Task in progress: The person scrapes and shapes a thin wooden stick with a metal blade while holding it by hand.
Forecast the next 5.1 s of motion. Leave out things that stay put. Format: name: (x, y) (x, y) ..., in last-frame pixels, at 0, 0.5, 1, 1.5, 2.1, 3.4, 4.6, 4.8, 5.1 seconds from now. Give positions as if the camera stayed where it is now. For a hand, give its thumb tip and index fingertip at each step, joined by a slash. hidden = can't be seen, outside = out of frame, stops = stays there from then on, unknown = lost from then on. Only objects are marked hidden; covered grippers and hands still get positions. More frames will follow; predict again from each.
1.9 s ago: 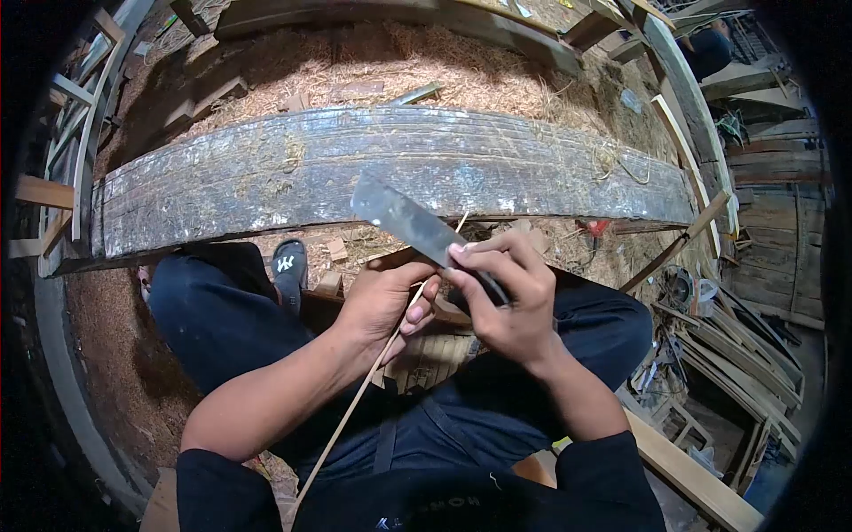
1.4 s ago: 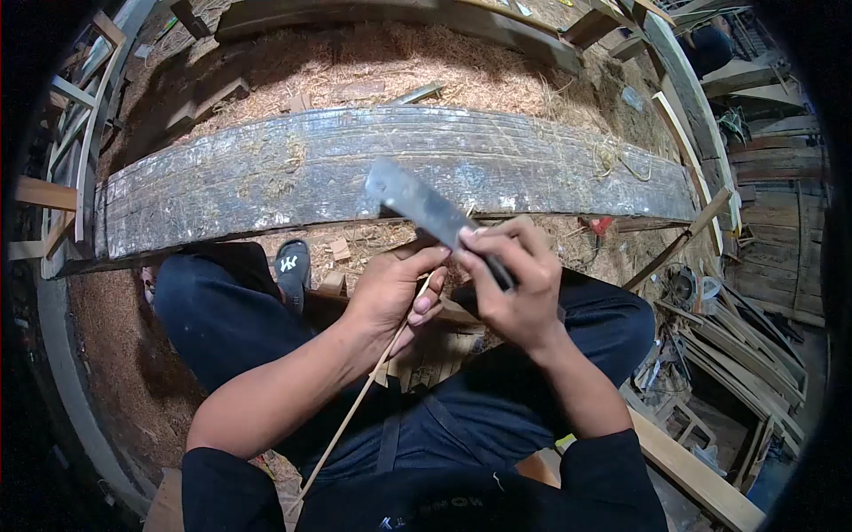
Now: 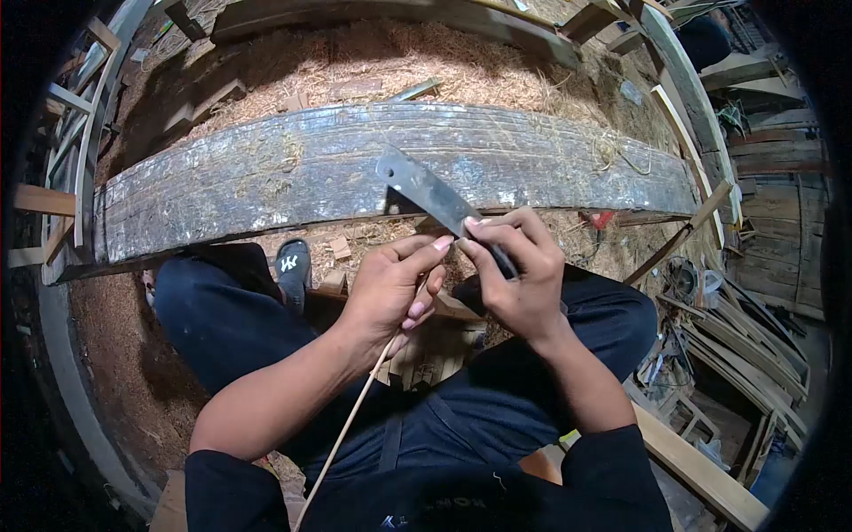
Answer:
metal knife with a flat blade: (459, 219) (445, 233) (445, 241) (448, 234) (447, 231) (457, 218) (445, 235) (450, 229) (527, 182)
left hand: (440, 242)/(440, 263) (439, 244)/(443, 252) (442, 251)/(446, 258) (445, 252)/(450, 250) (442, 242)/(446, 254) (438, 241)/(448, 251) (432, 236)/(431, 261) (437, 229)/(441, 250) (436, 236)/(443, 231)
right hand: (471, 248)/(475, 229) (464, 257)/(465, 239) (461, 263)/(464, 240) (462, 262)/(463, 240) (467, 257)/(468, 238) (467, 247)/(470, 225) (463, 259)/(465, 237) (465, 254)/(469, 236) (532, 207)/(526, 200)

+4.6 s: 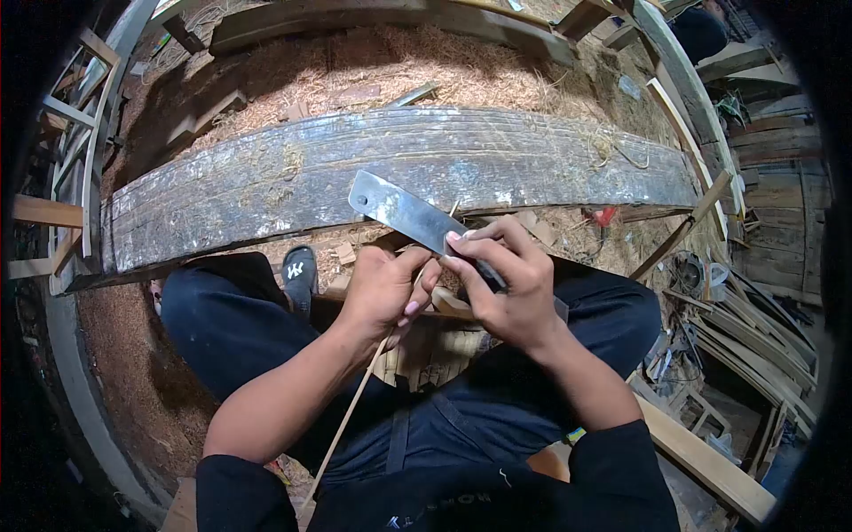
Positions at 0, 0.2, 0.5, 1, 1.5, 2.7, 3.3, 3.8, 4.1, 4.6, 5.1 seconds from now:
metal knife with a flat blade: (442, 235) (446, 230) (521, 181) (505, 212) (451, 234) (475, 202) (506, 217) (444, 255) (441, 250) (444, 242) (425, 252)
thin wooden stick: (382, 346) (382, 346) (379, 349) (382, 354) (382, 344) (376, 352) (378, 351) (368, 339) (374, 329) (368, 326) (367, 326)
left hand: (430, 237)/(430, 262) (435, 230)/(439, 251) (433, 237)/(441, 232) (438, 240)/(445, 235) (434, 243)/(436, 249) (434, 239)/(441, 238) (440, 242)/(443, 234) (429, 248)/(431, 244) (424, 246)/(429, 250) (419, 256)/(426, 257) (413, 259)/(422, 256)
right hand: (460, 259)/(462, 237) (463, 254)/(466, 236) (526, 205)/(521, 198) (515, 236)/(499, 224) (463, 261)/(471, 241) (491, 229)/(499, 215) (541, 221)/(498, 225) (458, 268)/(450, 276) (456, 256)/(440, 266) (456, 244)/(438, 264) (436, 253)/(426, 283)

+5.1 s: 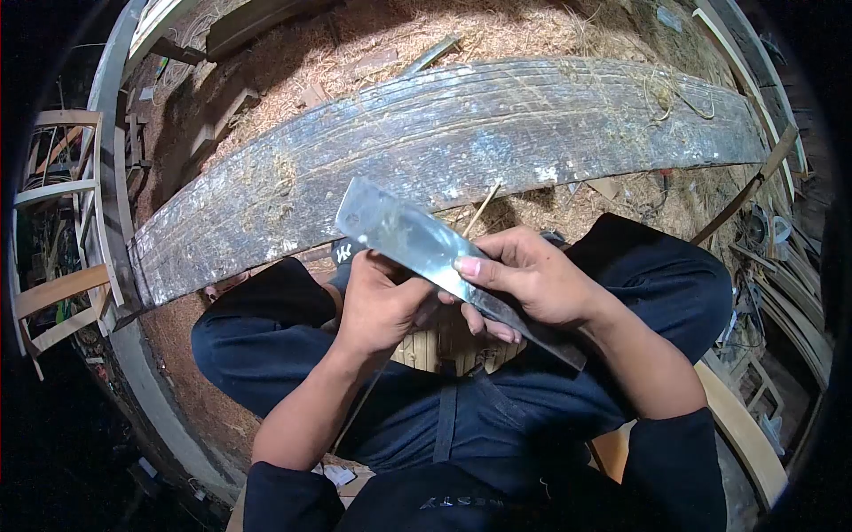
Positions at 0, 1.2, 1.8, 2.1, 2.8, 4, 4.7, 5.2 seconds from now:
metal knife with a flat blade: (449, 261) (465, 238) (451, 265) (471, 225) (498, 208) (471, 253) (453, 287) (446, 274)
thin wooden stick: (393, 348) (395, 347) (396, 348) (392, 351) (389, 356) (400, 387) stops
left hand: (440, 264)/(450, 258) (447, 262)/(452, 268) (444, 264)/(453, 260) (444, 264)/(449, 271) (440, 261)/(449, 268) (439, 271)/(448, 241) (437, 267)/(450, 254) (429, 271)/(439, 274)
right hand: (462, 264)/(454, 297) (477, 238)/(469, 269) (456, 270)/(451, 302) (477, 233)/(472, 271) (504, 202)/(497, 241) (486, 296)/(500, 256) (477, 315)/(479, 303) (470, 299)/(470, 291)

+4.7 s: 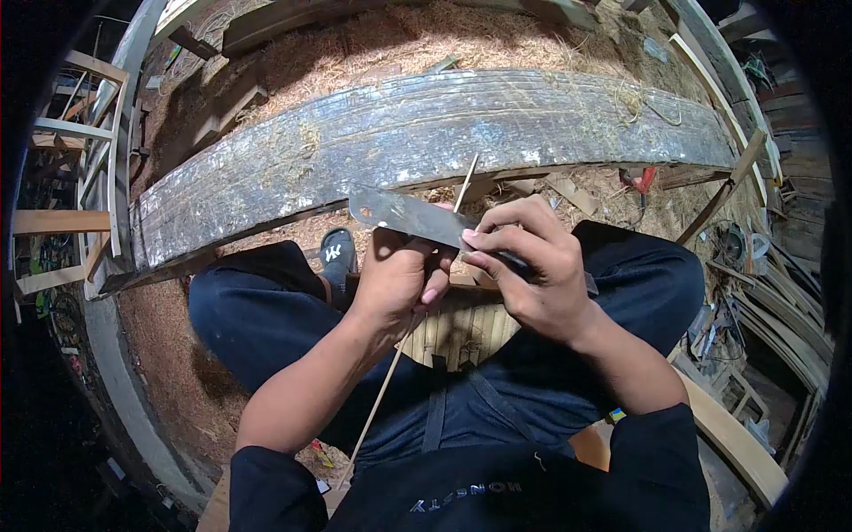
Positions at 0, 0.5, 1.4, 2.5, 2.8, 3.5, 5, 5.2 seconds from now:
metal knife with a flat blade: (455, 231) (449, 221) (447, 225) (454, 212) (462, 197) (459, 196) (454, 208) (445, 222)
left hand: (441, 218)/(450, 214) (432, 227)/(440, 229) (442, 226)/(443, 221) (440, 239)/(449, 229) (443, 228)/(448, 236) (443, 225)/(449, 234) (440, 221)/(449, 221) (436, 215)/(443, 221)
right hand: (475, 260)/(478, 244) (469, 246)/(470, 234) (469, 244)/(471, 234) (469, 239)/(472, 224) (476, 225)/(480, 216) (478, 227)/(481, 213) (476, 231)/(480, 225) (467, 244)/(460, 235)

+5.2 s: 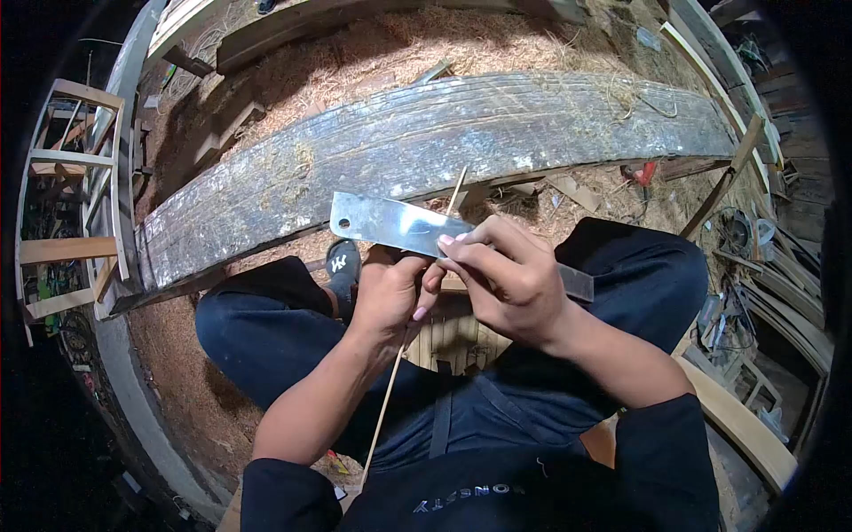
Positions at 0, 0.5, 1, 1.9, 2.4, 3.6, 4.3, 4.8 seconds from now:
metal knife with a flat blade: (438, 235) (439, 231) (442, 226) (482, 176) (573, 212) (478, 222) (462, 233) (481, 216)
thin wooden stick: (403, 342) (404, 342) (404, 343) (401, 347) (399, 347) (420, 349) (416, 337) (414, 357)
left hand: (429, 228)/(438, 233) (430, 236)/(443, 239) (433, 236)/(435, 265) (430, 229)/(449, 233) (438, 231)/(447, 219) (453, 267)/(458, 243) (446, 252)/(454, 253) (448, 263)/(449, 253)
right hand: (462, 256)/(453, 247) (458, 255)/(459, 245) (460, 252)/(461, 241) (492, 205)/(494, 189) (604, 154)/(550, 163) (518, 267)/(503, 226) (503, 272)/(500, 222) (508, 257)/(517, 218)

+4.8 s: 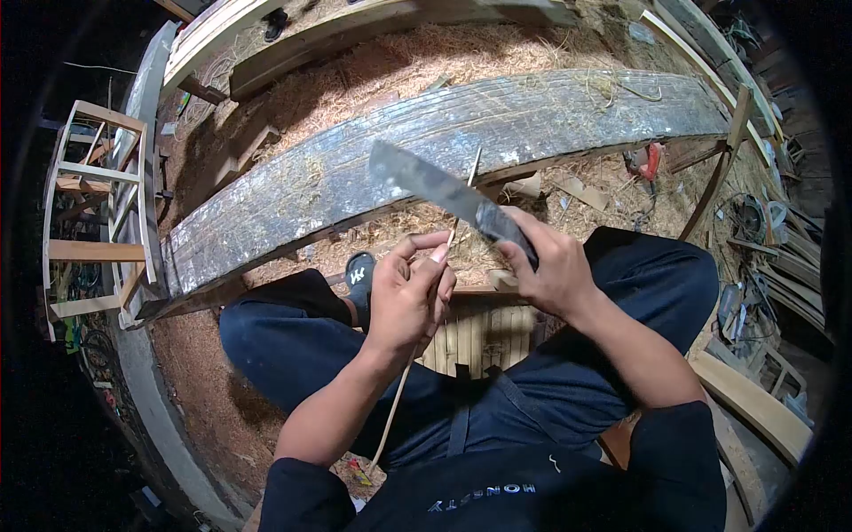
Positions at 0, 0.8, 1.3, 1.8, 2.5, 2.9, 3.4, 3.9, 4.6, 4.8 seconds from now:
metal knife with a flat blade: (473, 207) (474, 206) (469, 212) (481, 192) (476, 203) (450, 234) (463, 215) (477, 193) (451, 233) (440, 258)
left hand: (443, 250)/(445, 242) (437, 265)/(448, 255) (441, 264)/(446, 256) (442, 259)/(449, 250) (443, 263)/(447, 251) (442, 260)/(448, 252) (441, 262)/(449, 251) (443, 257)/(456, 261) (440, 261)/(441, 251) (438, 265)/(441, 249)
right hand: (499, 242)/(507, 207) (493, 243)/(506, 208) (494, 247)/(502, 215) (501, 229)/(512, 200) (496, 239)/(503, 208) (483, 264)/(488, 224) (489, 250)/(495, 215) (496, 236)/(507, 202) (481, 257)/(486, 217) (482, 267)/(485, 226)

